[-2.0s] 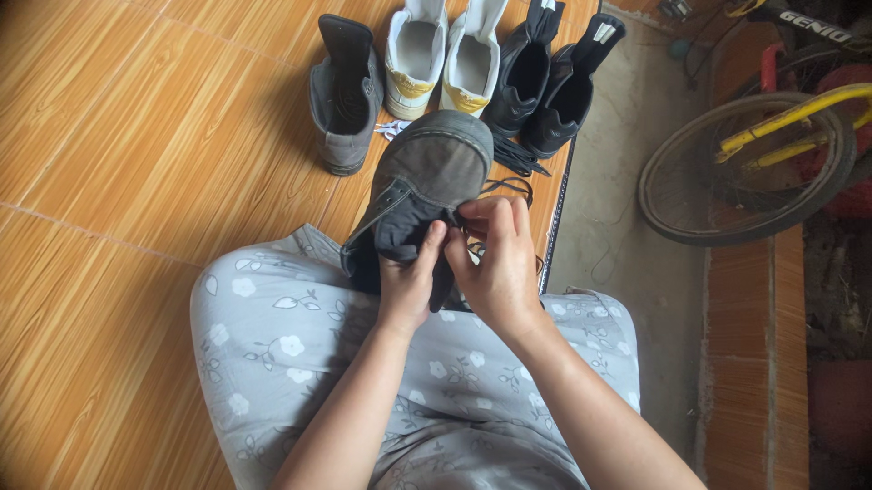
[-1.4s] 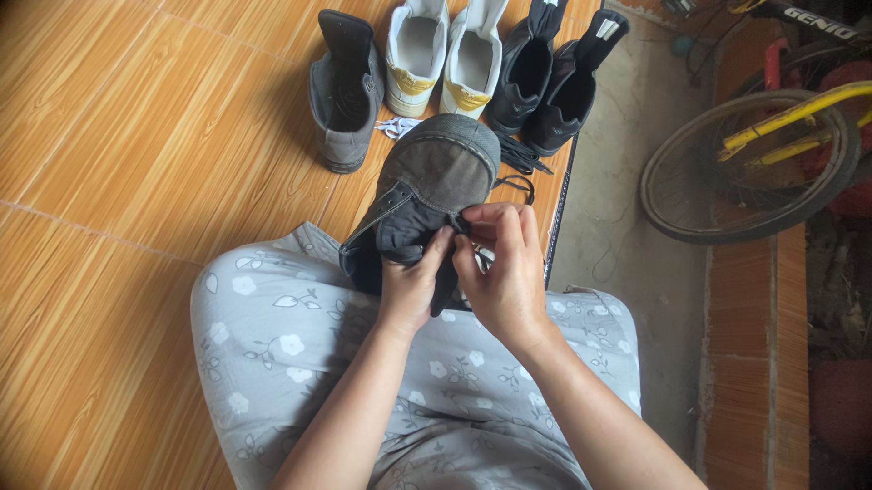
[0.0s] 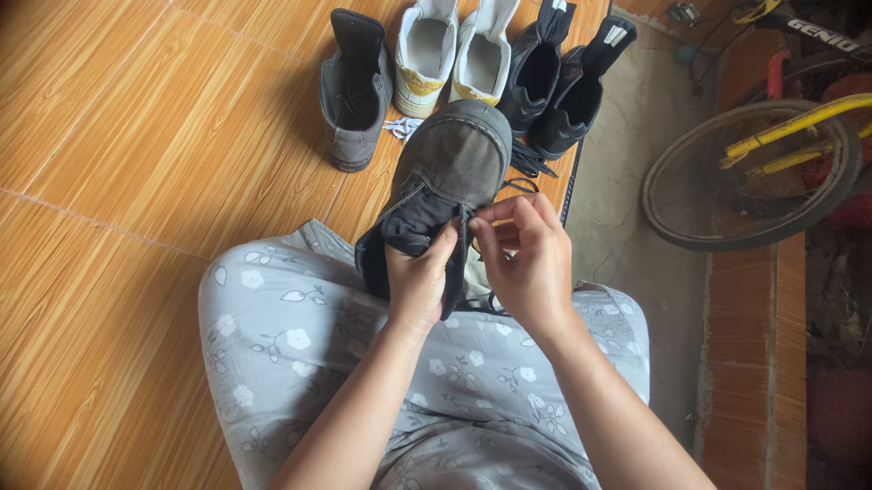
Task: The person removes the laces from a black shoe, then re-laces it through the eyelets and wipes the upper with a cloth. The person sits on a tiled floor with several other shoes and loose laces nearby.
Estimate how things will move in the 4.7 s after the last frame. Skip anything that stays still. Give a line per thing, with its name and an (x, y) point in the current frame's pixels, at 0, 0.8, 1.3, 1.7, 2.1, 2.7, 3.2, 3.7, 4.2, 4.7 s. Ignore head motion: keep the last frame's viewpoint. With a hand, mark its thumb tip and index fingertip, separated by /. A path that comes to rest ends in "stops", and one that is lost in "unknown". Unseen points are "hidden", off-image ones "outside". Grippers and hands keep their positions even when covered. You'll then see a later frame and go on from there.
dark grey high-top shoe: (436, 197) (447, 212) (434, 197) (404, 172) (359, 143) (397, 185) (334, 137) (341, 149) (372, 176) (382, 167)
black shoelace: (482, 249) (505, 266) (535, 271) (535, 271) (516, 260) (500, 255) (524, 219) (554, 214) stops
off-white cloth: (476, 276) (476, 276) (476, 276) (476, 276) (476, 276) (476, 276) (476, 276) (466, 259) (537, 206) (603, 233)
left hand: (454, 222)/(455, 205) (458, 237)/(460, 215) (377, 216)/(446, 198) (320, 207)/(411, 168) (260, 159)/(356, 124) (308, 170)/(392, 158) (282, 149)/(314, 129) (267, 155)/(330, 126) (323, 160)/(378, 143) (337, 153)/(394, 130)
right hand: (475, 225)/(485, 220) (533, 205)/(539, 205) (457, 265)/(484, 207) (453, 260)/(452, 202) (487, 304)/(491, 273) (483, 298)/(484, 280) (559, 181)/(562, 181) (461, 280)/(476, 258) (546, 213)/(542, 208) (558, 186)/(547, 171)

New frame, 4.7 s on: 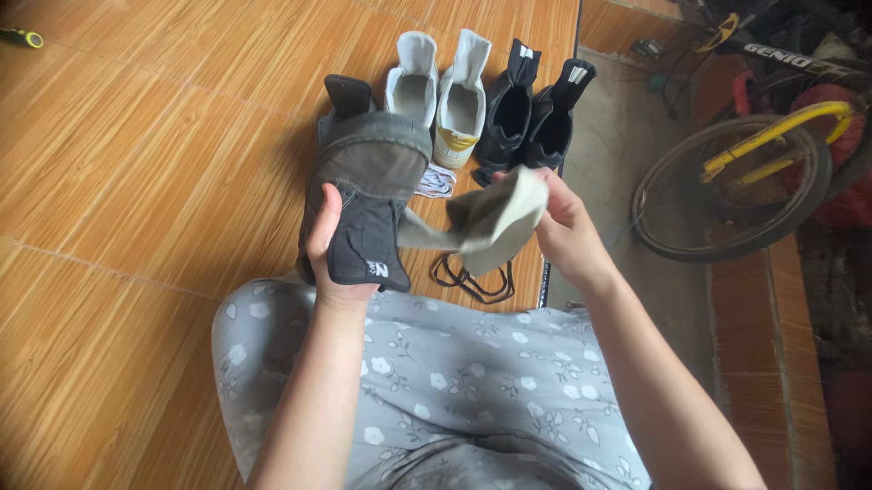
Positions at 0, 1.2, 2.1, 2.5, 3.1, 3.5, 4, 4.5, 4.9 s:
dark grey high-top shoe: (365, 199) (430, 279) (423, 302) (421, 306) (409, 284) (410, 285) (410, 284) (386, 281) (401, 287)
off-white cloth: (490, 220) (446, 223) (462, 232) (520, 221) (428, 211) (438, 195) (428, 196) (413, 228) (392, 238)
left hand: (323, 190)/(373, 167) (413, 253)/(446, 239) (436, 271)/(466, 257) (435, 269)/(461, 256) (367, 242)/(416, 225) (368, 242)/(421, 227) (362, 251)/(416, 241) (308, 256)/(392, 235) (358, 251)/(411, 236)
right hand: (524, 202)/(512, 189) (481, 220)/(482, 208) (469, 238)/(457, 229) (465, 238)/(457, 226) (444, 246)/(422, 209) (458, 231)/(445, 195) (448, 233)/(436, 199) (432, 260)/(419, 227) (427, 272)/(409, 239)

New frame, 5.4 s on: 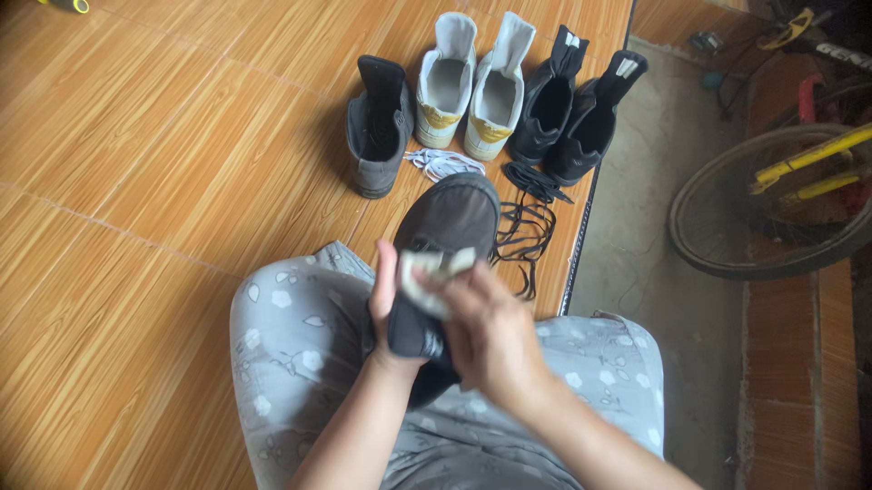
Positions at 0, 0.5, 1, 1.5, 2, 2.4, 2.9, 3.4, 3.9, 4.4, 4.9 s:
dark grey high-top shoe: (433, 272) (422, 264) (382, 259) (402, 253) (423, 252) (409, 259) (413, 243) (413, 267) (401, 249) (415, 237) (426, 243)
off-white cloth: (431, 279) (421, 336) (462, 286) (463, 276) (451, 204) (460, 263) (395, 294) (440, 333) (467, 359) (487, 323) (498, 272)
left hand: (375, 241)/(456, 255) (355, 230)/(453, 231) (297, 262)/(384, 225) (342, 232)/(406, 228) (371, 221)/(442, 219) (357, 222)/(418, 220) (353, 227)/(413, 248) (379, 250)/(427, 251) (352, 238)/(402, 223) (358, 232)/(400, 207) (367, 235)/(417, 220)
right hand: (446, 314)/(416, 267) (466, 332)/(419, 295) (447, 255)/(441, 222) (448, 270)/(436, 240) (459, 254)/(460, 211) (460, 265)/(456, 231) (404, 308)/(395, 273) (449, 352)/(432, 310) (465, 330)/(449, 311) (474, 283)/(471, 268) (496, 242)/(499, 206)

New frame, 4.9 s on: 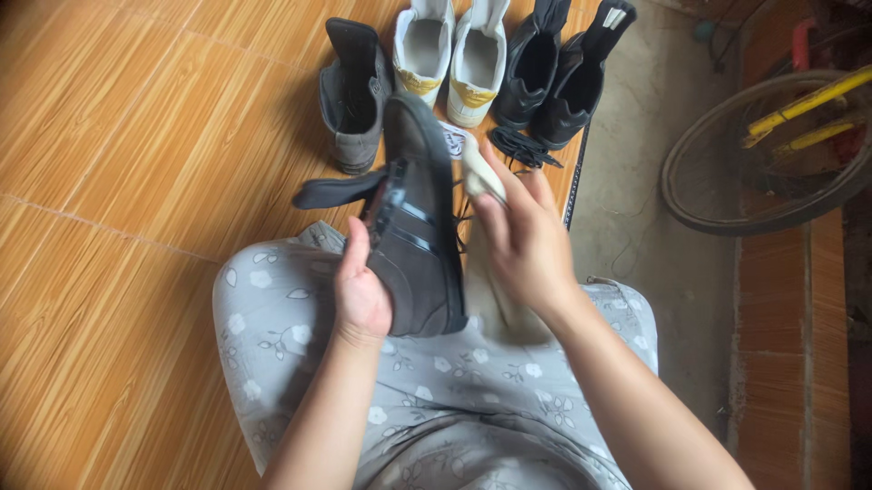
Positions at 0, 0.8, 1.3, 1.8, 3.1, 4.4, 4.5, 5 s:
dark grey high-top shoe: (413, 225) (403, 228) (416, 233) (417, 242) (427, 248) (425, 226) (435, 221) (418, 199)
off-white cloth: (488, 252) (466, 349) (426, 276) (471, 312) (477, 262) (508, 320) (497, 286) (493, 212)
left hand: (350, 219)/(402, 200) (331, 223)/(389, 207) (356, 230)/(408, 217) (362, 231)/(410, 213) (370, 229)/(413, 203) (359, 198)/(404, 172) (366, 197)/(425, 177) (422, 213)/(472, 212)
right hand: (484, 220)/(486, 182) (470, 329)/(440, 305) (434, 307)/(421, 261) (451, 246)/(437, 215) (470, 268)/(449, 237) (492, 289)/(495, 240) (477, 293)/(492, 229) (469, 260)/(448, 217)

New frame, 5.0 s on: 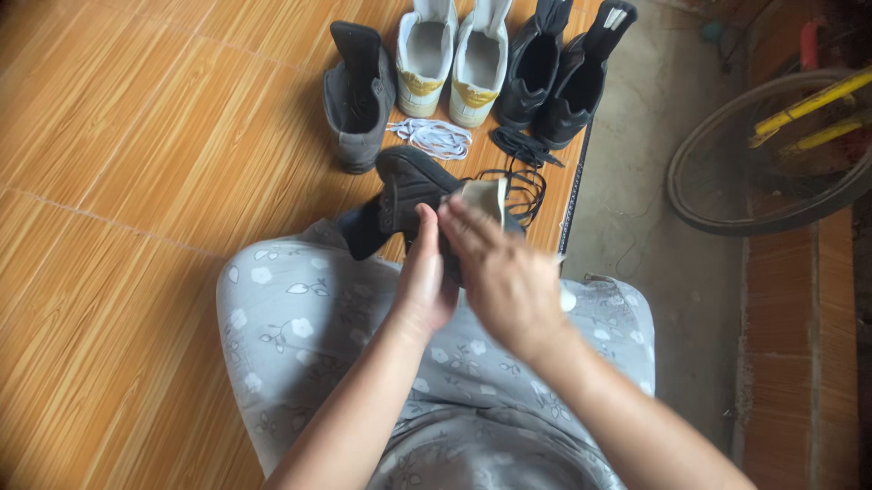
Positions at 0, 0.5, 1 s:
dark grey high-top shoe: (416, 197) (415, 199) (408, 216)
off-white cloth: (486, 207) (488, 225) (464, 205)
left hand: (419, 211)/(469, 209) (411, 200)/(465, 193) (409, 212)/(449, 197)
right hand: (464, 255)/(442, 212) (475, 270)/(465, 227) (443, 263)/(431, 223)

